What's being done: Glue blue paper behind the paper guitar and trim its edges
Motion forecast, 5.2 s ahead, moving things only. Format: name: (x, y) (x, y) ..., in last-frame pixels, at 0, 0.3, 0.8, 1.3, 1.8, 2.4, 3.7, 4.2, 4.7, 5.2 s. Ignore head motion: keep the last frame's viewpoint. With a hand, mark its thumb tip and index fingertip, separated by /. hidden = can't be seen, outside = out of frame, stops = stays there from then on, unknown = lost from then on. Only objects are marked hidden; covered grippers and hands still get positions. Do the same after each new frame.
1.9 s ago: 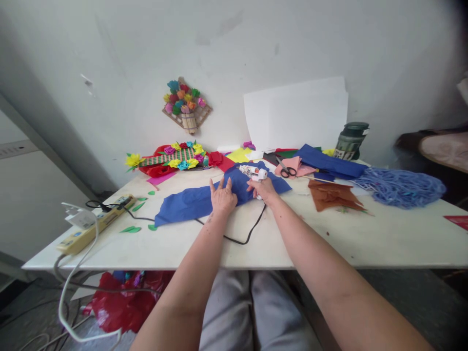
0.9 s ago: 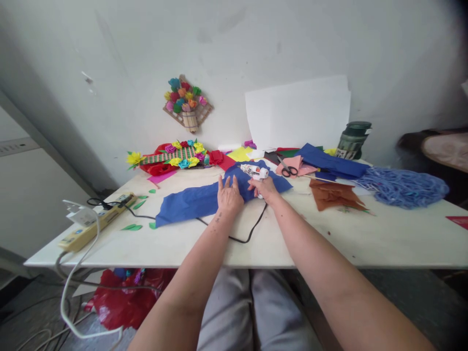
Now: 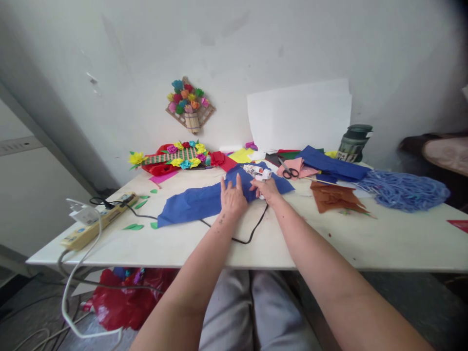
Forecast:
long blue paper sheet: (217, 197) (216, 197) (215, 197) (215, 197) (216, 196) (215, 196) (219, 194) (223, 187) stops
white hot glue gun: (259, 174) (260, 173) (260, 173) (261, 173) (264, 171) (268, 169) (273, 166) (275, 162) (273, 164) (275, 167)
left hand: (241, 194)/(237, 174) (234, 191)/(230, 180) (247, 190)/(237, 182) (243, 188)/(233, 184) (235, 182)/(228, 177) (252, 201)/(242, 193) (226, 191)/(223, 174) (220, 189)/(223, 170) (225, 202)/(234, 180) (236, 201)/(246, 184)
right hand: (251, 181)/(252, 183) (252, 180)/(253, 182) (251, 180)/(253, 182) (252, 180)/(253, 182) (254, 178)/(256, 180) (258, 175)/(260, 176) (264, 168)/(264, 171) (266, 164)/(264, 168) (264, 166)/(263, 169) (266, 171)/(270, 170)

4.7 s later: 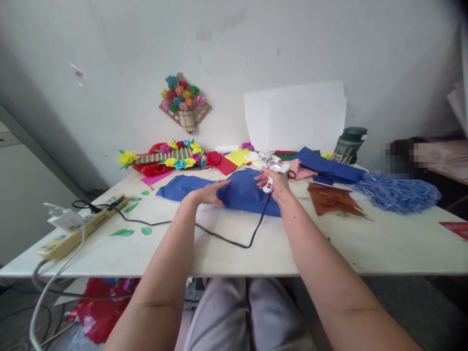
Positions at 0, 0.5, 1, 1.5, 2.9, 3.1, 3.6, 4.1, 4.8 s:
white hot glue gun: (271, 166) (273, 169) (279, 165) (269, 170) (266, 171) (266, 171) (266, 172) (258, 181) (252, 182)
left hand: (222, 205)/(231, 181) (233, 204)/(244, 187) (243, 200)/(252, 180) (232, 192)/(234, 188) (237, 185)/(233, 185) (238, 186)/(233, 185) (232, 188)/(231, 185) (230, 185)/(230, 182) (231, 183)/(230, 180)
right hand: (263, 168)/(261, 171) (264, 173)/(268, 172) (271, 165)/(274, 165) (260, 178)/(254, 176) unknown

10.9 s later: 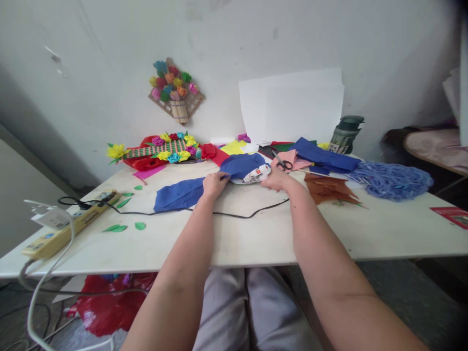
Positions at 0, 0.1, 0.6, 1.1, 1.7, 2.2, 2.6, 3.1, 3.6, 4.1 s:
white hot glue gun: (259, 174) (262, 171) (265, 157) (254, 151) (243, 142) (239, 144) (235, 144) (243, 148) (251, 150) (250, 150)
black-handled scissors: (282, 163) (282, 163) (282, 163) (282, 163) (282, 163) (282, 163) (282, 163) (280, 160) (298, 149) (285, 164)
left hand: (228, 177)/(228, 175) (228, 178)/(228, 176) (240, 172)/(239, 173) (252, 170)/(251, 172) (248, 157)/(245, 163) (243, 159)/(240, 164) (241, 158)/(237, 162) (247, 162)/(243, 166) (253, 164)/(250, 168) (252, 165)/(249, 170)
right hand: (262, 186)/(262, 184) (262, 185)/(263, 184) (256, 157)/(253, 162) (247, 152)/(242, 152) (284, 158)/(284, 161) (265, 164)/(265, 164) (257, 167)/(255, 166) (280, 164)/(282, 163) (295, 155)/(300, 152) (285, 165)/(288, 162)

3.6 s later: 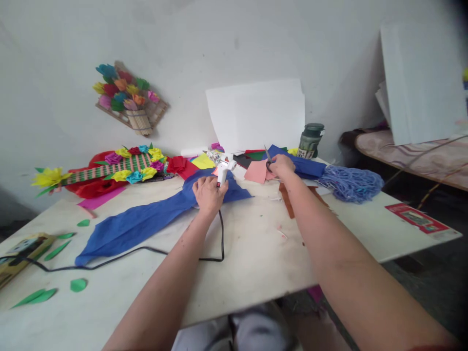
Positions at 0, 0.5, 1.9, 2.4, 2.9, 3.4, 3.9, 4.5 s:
white hot glue gun: (222, 166) (221, 166) (218, 164) (209, 161) (201, 159) (196, 160) (191, 162) (192, 162)
black-handled scissors: (270, 161) (260, 180) stops
light pink paper: (259, 172) (260, 172) hidden (271, 174) stops
left hand: (226, 181)/(223, 185) (225, 182)/(222, 187) (222, 181)/(219, 185) (213, 176)/(211, 180) (205, 173)/(203, 178) (200, 174)/(198, 180) stops
right hand: (269, 165)/(272, 161) (261, 176)/(263, 172) unknown

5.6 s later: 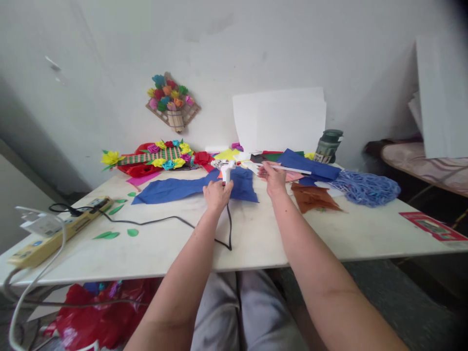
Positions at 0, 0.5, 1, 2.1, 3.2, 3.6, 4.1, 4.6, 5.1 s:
white hot glue gun: (226, 169) (225, 171) (225, 171) (225, 170) (243, 169) (251, 172) (246, 175) stops
white glue stick: (287, 169) (280, 170) (279, 171) (258, 174) (280, 189) (291, 180) (286, 180) stops
left hand: (231, 182)/(228, 190) (230, 183)/(227, 191) (229, 182)/(226, 190) (228, 180)/(225, 186) (244, 187)/(241, 186) (210, 186)/(216, 177) (208, 189)/(211, 186) (205, 192)/(209, 189) (208, 186)/(208, 189)
right hand: (263, 162)/(264, 164) (255, 162)/(255, 166) (255, 163)/(255, 166) (249, 166)/(248, 167) (233, 175)/(233, 175) (242, 173)/(239, 170) (236, 184)/(234, 182) (237, 182)/(234, 180) (236, 188)/(232, 185)

